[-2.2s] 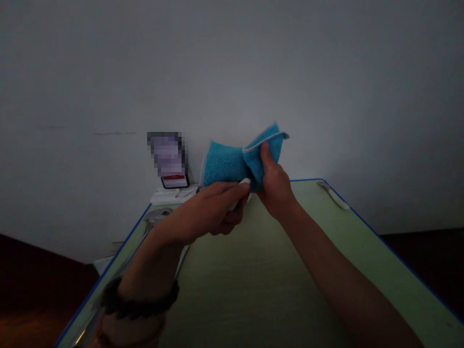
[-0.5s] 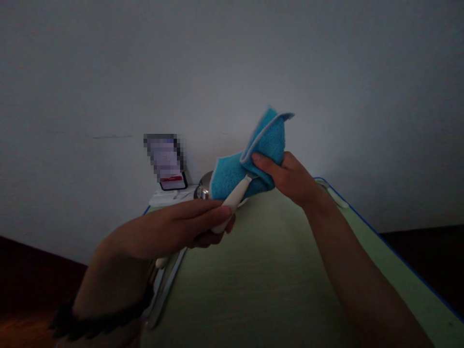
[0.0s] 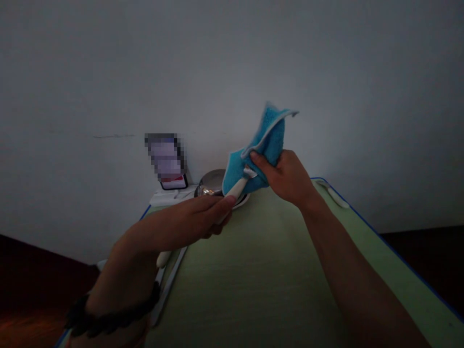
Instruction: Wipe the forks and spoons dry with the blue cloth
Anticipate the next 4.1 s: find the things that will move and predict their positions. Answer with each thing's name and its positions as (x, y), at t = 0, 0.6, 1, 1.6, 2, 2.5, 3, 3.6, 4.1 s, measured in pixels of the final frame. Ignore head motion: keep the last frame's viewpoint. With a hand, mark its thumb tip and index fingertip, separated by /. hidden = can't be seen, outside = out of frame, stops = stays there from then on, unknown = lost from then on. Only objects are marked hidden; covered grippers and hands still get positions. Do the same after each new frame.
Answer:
blue cloth: (257, 153) (254, 164) (262, 157) (261, 160) (258, 172) (255, 206) (255, 211) (255, 196) (267, 207)
white-handled fork: (240, 186) (237, 187) (243, 177) (246, 179) (243, 186) (237, 211) (237, 212) (236, 203) (211, 186)
left hand: (237, 200)/(222, 227) (245, 190)/(238, 207) (245, 183)/(234, 205) (250, 185)/(239, 210) (245, 191)/(229, 217) (241, 218)/(221, 239) (240, 220)/(226, 237) (238, 207)/(221, 231) (210, 196)/(198, 216)
right hand: (252, 155)/(261, 176) (251, 175)/(252, 181) (256, 151)/(259, 175) (252, 161)/(252, 173) (255, 165)/(254, 176) (254, 215)/(243, 207) (255, 215)/(247, 215) (250, 203)/(245, 201) (266, 203)/(258, 199)

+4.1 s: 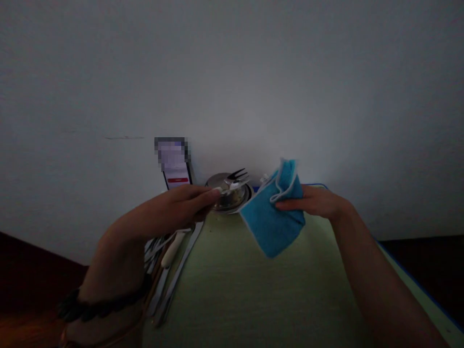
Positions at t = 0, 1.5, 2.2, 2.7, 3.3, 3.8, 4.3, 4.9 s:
blue cloth: (274, 211) (264, 237) stops
white-handled fork: (223, 189) (343, 194) (335, 192) (335, 192) (338, 187) (338, 189) (326, 193) (326, 192)
left hand: (223, 198)/(210, 217) (315, 217)/(314, 211) stops
right hand: (276, 207)/(266, 203) (348, 200)/(340, 198) (339, 190)/(338, 194) (335, 193)/(335, 195) (342, 190)/(340, 190) (341, 190)/(339, 190) (329, 202)/(323, 192) (331, 195)/(329, 188)

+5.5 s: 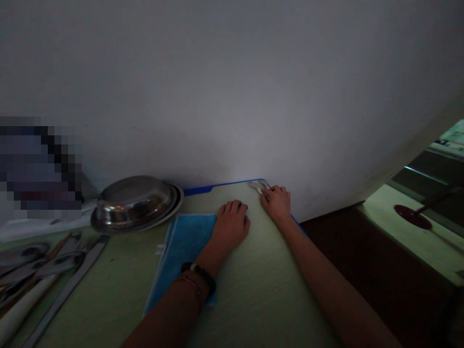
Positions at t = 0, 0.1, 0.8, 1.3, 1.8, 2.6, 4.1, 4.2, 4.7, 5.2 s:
blue cloth: (183, 256) (183, 256) (183, 256) (183, 256) (183, 256) (183, 256) (183, 256) (183, 256) (197, 231) (151, 249)
white-handled fork: (38, 292) (38, 292) (38, 292) (38, 292) (38, 292) (38, 292) (147, 261) (152, 257) (150, 256) (155, 260)
left hand: (246, 217)/(248, 209) (246, 217)/(248, 209) (246, 218)/(248, 212) (220, 225)/(220, 224) (21, 284)/(20, 286) (4, 305)/(2, 308) (143, 269)/(136, 291) (144, 271)/(139, 290) (142, 272)/(148, 274) (145, 278)/(156, 273)
right hand: (263, 194)/(263, 190) (263, 195)/(263, 191) (266, 194)/(266, 190) (247, 208)/(244, 203) (172, 254)/(173, 245) (175, 252)/(173, 245) (214, 259)/(201, 246) (214, 257)/(201, 242) (210, 244)/(212, 237) (152, 281)/(153, 281)

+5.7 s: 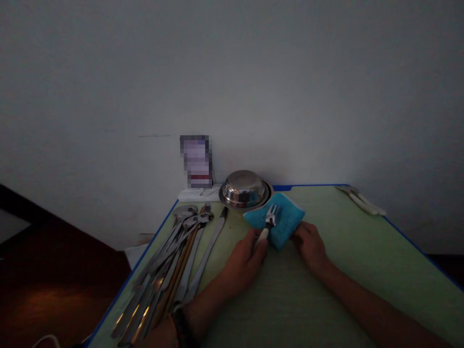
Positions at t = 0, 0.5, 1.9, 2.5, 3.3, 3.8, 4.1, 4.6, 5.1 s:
blue cloth: (277, 219) hidden (283, 216) (287, 218) (285, 210) (286, 213) (286, 215) (293, 205) (292, 218)
white-handled fork: (265, 231) (268, 230) (264, 228) (269, 235) (272, 233) (274, 232) (273, 231) (270, 222) (272, 223)
left hand: (268, 238)/(269, 242) (270, 239)/(273, 237) (268, 238)/(267, 219) (274, 243)/(274, 228) unknown

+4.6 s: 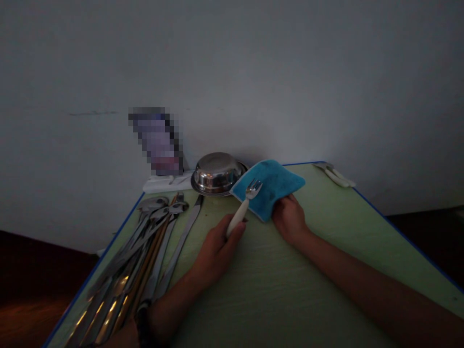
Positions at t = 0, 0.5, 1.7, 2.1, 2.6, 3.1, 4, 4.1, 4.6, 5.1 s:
blue cloth: (267, 188) (266, 201) (261, 197) (272, 187) (258, 196) (269, 190) stops
white-handled fork: (244, 207) (245, 209) (252, 222) (245, 206) (249, 222) (257, 217) (259, 210) stops
left hand: (243, 224)/(245, 224) (246, 227)/(248, 227) (254, 236)/(255, 237) (243, 224)/(245, 231) (252, 232)/(253, 235) (252, 236)/(252, 227) (252, 234)/(248, 236) stops
right hand: (273, 195)/(275, 190) (277, 186)/(267, 183) (270, 187)/(260, 197) (282, 182)/(270, 182) (258, 200)/(254, 198) (279, 183)/(269, 184) (271, 187)/(265, 188) stops

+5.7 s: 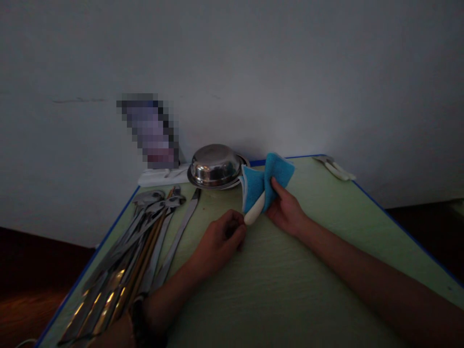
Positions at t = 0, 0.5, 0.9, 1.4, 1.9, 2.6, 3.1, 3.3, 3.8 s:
blue cloth: (266, 182) (267, 181) (267, 182) (262, 184) stops
white-handled fork: (258, 205) (259, 205) (260, 204) (259, 211) (253, 223) (247, 214) (249, 216) (250, 216) (245, 219)
left hand: (246, 226)/(245, 229) (249, 228)/(247, 228) (252, 231)/(252, 231) (253, 227)/(252, 234) (256, 238)/(247, 250) (248, 225)/(245, 241) (251, 228)/(247, 242) stops
right hand: (270, 179)/(265, 180) (271, 179)/(266, 180) (271, 178)/(266, 179) (266, 179)/(260, 183) (258, 192)/(250, 189) (258, 190)/(253, 188) (257, 192)/(251, 189) (262, 186)/(253, 188) (267, 181)/(260, 182)

